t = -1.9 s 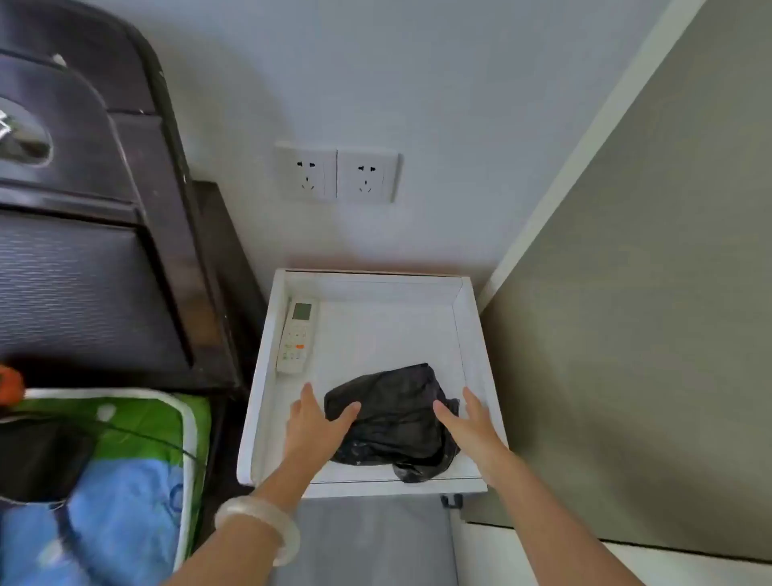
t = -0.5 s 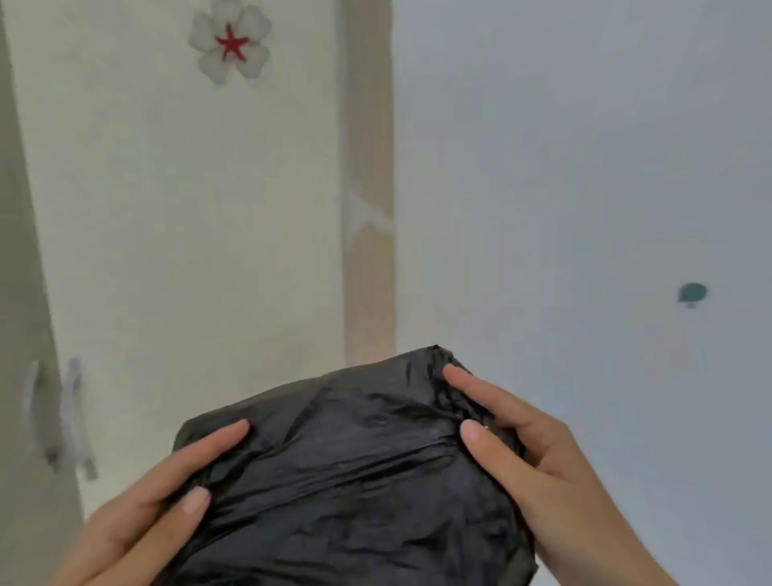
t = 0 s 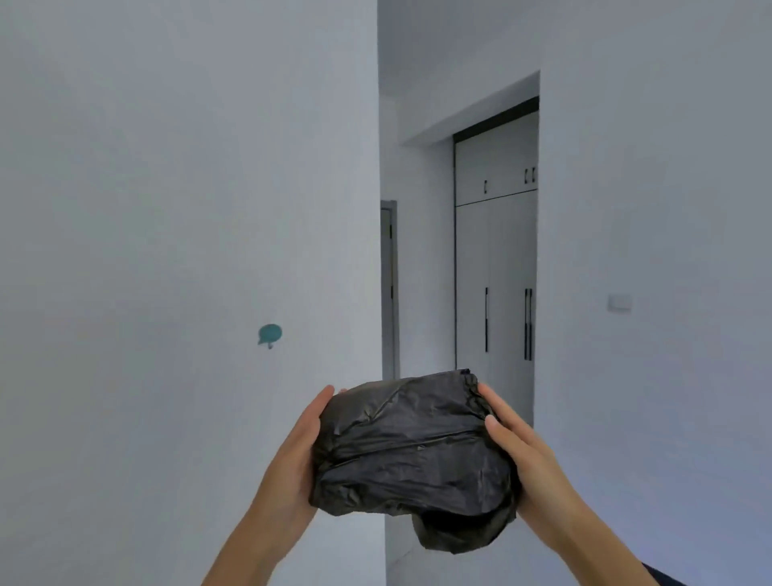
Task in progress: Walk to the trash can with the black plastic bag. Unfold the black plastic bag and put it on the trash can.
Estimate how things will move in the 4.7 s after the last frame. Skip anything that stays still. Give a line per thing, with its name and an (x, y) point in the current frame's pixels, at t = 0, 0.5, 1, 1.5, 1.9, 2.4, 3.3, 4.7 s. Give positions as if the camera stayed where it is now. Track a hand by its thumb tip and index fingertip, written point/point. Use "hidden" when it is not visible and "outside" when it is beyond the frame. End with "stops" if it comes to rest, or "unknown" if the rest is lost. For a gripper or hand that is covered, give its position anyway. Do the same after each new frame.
black plastic bag: (415, 454) (475, 370) (487, 327) (482, 314) (484, 307) (505, 320) (520, 342) (526, 377)
left hand: (322, 417)/(342, 390) (434, 361)/(438, 344) (462, 320)/(465, 306) (462, 309)/(464, 299) (468, 303)/(470, 295) (500, 309)/(497, 301) (513, 332)/(518, 330) (514, 373)/(516, 372)
right hand: (482, 421)/(472, 383) (509, 352)/(504, 335) (510, 321)/(511, 305) (499, 309)/(500, 297) (498, 303)/(499, 293) (510, 311)/(514, 304) (518, 346)/(518, 348) (538, 372)/(536, 373)

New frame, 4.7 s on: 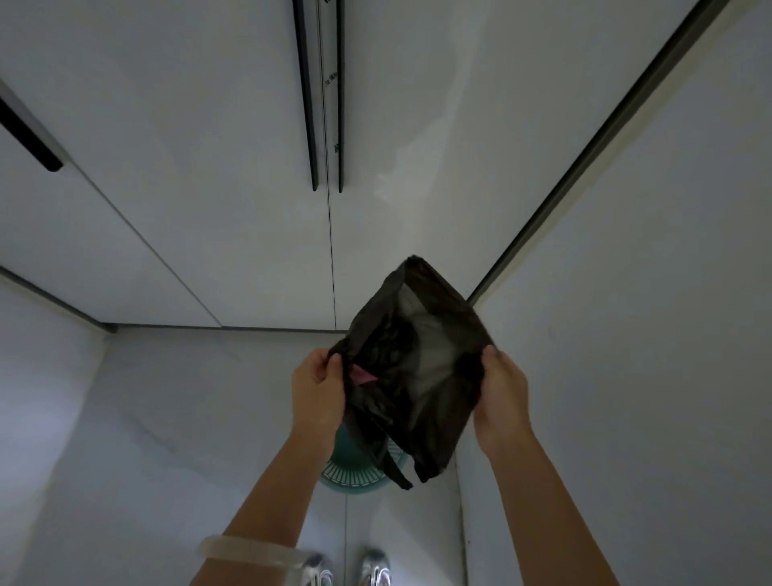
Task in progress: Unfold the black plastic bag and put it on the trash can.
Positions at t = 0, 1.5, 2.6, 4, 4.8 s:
black plastic bag: (410, 369) (367, 446) (358, 455) (359, 424) (362, 440)
left hand: (337, 360)/(351, 362) (289, 466)/(309, 465) (320, 430)/(327, 428) (307, 405)/(309, 407) (309, 460)/(307, 468)
right hand: (482, 348)/(463, 345) (404, 429)/(392, 427) (374, 433)/(365, 429) (421, 404)/(420, 406) (404, 472)/(407, 484)

